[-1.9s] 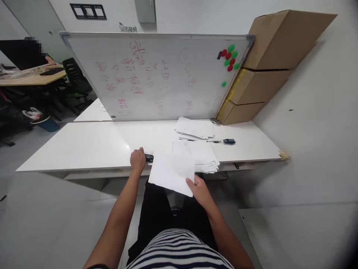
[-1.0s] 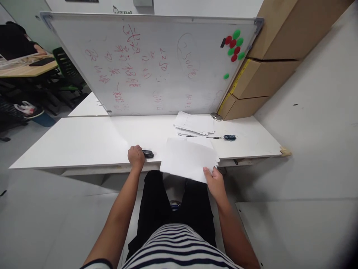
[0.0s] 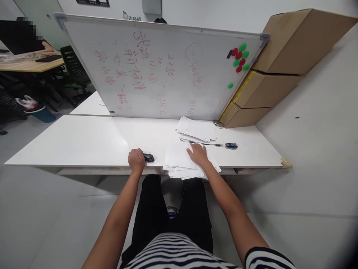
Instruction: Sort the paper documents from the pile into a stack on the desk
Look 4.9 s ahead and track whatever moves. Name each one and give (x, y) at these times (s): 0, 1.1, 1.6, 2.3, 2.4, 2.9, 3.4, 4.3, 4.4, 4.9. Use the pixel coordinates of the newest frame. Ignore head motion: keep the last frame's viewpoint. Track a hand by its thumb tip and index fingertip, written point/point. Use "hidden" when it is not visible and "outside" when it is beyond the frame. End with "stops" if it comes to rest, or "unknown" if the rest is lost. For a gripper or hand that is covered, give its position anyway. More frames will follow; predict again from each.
left hand: (138, 150)/(142, 153) (191, 185)/(195, 173) (192, 176)/(200, 166) (194, 167)/(201, 160) (195, 167)/(201, 159) (196, 170)/(201, 160) (191, 178)/(190, 165) (131, 146)/(135, 148) stops
right hand: (188, 149)/(190, 144) (189, 151)/(192, 146) (191, 151)/(192, 147) (192, 146)/(193, 143) (192, 146)/(193, 142) (196, 135)/(196, 130) (196, 138)/(197, 137) stops

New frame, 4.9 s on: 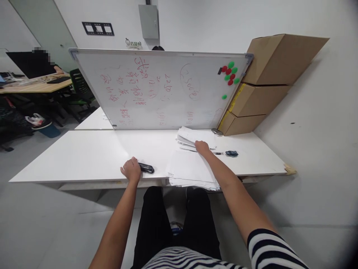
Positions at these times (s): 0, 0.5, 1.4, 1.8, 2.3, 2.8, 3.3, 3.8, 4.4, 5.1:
paper set with printed text: (191, 135) (191, 136) (174, 182) (178, 195) (191, 170) (191, 166) (183, 192) (171, 197) (168, 191) (165, 191)
left hand: (134, 159)/(138, 161) (134, 159)/(137, 161) (156, 171)/(169, 171) (163, 187)/(166, 189) (174, 171)/(174, 164) (180, 171)/(179, 168) (164, 192)/(167, 189) (149, 171)/(147, 164) stops
right hand: (195, 147)/(197, 145) (198, 142)/(200, 143) (193, 189)/(188, 189) (196, 206)/(199, 192) (211, 179)/(210, 173) (202, 175)/(203, 169) (199, 200)/(199, 190) (184, 200)/(183, 193) (179, 196)/(181, 189) (177, 196)/(178, 188)

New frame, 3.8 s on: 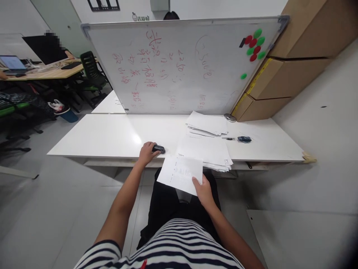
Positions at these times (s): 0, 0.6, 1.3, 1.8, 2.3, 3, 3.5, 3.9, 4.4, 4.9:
paper set with printed text: (181, 173) (177, 169) (175, 169) (176, 168) (173, 168) (173, 165) (203, 165) (204, 146) (200, 148) (204, 151)
left hand: (160, 151)/(158, 145) (158, 152)/(157, 146) (159, 153)/(157, 147) (159, 153)/(158, 146) (161, 138)/(162, 138) (164, 135)/(164, 136) (164, 135)/(164, 137) (165, 137)/(164, 137) (167, 135)/(167, 134) (191, 151)/(184, 141)
right hand: (193, 177)/(193, 171) (189, 173)/(190, 168) (186, 173)/(187, 167) (185, 173)/(186, 167) (182, 173)/(183, 170) (185, 171)/(182, 170) (218, 171)/(216, 168) (218, 151)/(218, 149) (213, 152)/(223, 145) (214, 155)/(225, 150)

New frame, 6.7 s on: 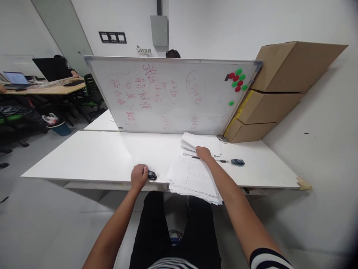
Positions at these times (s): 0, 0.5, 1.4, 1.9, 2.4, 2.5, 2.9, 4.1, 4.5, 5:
plain white paper set: (195, 140) (194, 140) (199, 132) (188, 161) (186, 163) (188, 163) (190, 157) (188, 172) (187, 186) (173, 194)
left hand: (146, 167)/(148, 169) (146, 168)/(148, 169) (146, 168)/(147, 169) (159, 174)/(165, 163) (176, 172)/(176, 168) (177, 173)/(177, 170) (188, 170)/(183, 164) (180, 184)/(177, 176) (149, 167)/(150, 171) (147, 166)/(147, 174)
right hand: (198, 150)/(197, 151) (194, 151)/(196, 150) (205, 143)/(204, 142) (213, 186)/(205, 178) (209, 181)/(204, 172) (208, 180)/(203, 172) (202, 173)/(200, 170) (190, 201)/(188, 200) (193, 206)/(192, 201) (181, 208)/(179, 204)

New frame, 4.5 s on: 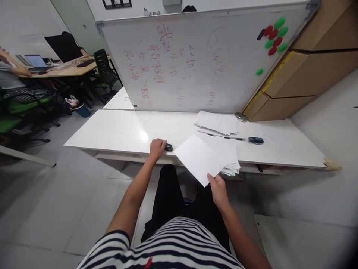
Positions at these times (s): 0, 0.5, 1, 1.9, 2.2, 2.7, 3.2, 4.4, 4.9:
plain white paper set: (200, 159) (184, 164) (179, 164) (183, 156) (203, 146) (210, 147) (207, 146) (203, 148) (203, 148)
right hand: (208, 173)/(205, 171) (196, 174)/(194, 172) (190, 174)/(188, 175) (200, 170)/(197, 170) (228, 162)/(224, 160) (227, 161)/(225, 161) (223, 157)/(222, 157) (217, 129)/(217, 131) (215, 131)/(216, 132)

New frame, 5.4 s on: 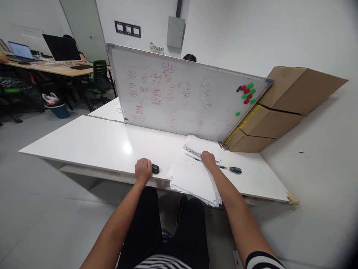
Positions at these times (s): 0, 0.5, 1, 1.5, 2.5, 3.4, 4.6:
paper sheets with printed border: hidden (208, 146) (183, 173) (183, 169) (177, 159) (175, 179) (188, 177)
left hand: (149, 161)/(150, 165) (150, 161)/(149, 161) (176, 185)/(177, 181) (173, 166)/(173, 169) (169, 164)/(171, 163) (176, 190)/(176, 184) (175, 171)/(174, 169)
right hand: (201, 155)/(202, 157) (212, 167)/(213, 163) (181, 205)/(176, 193) (199, 155)/(200, 152) (203, 163)/(201, 154) (194, 207)/(204, 192) (207, 179)/(204, 176)

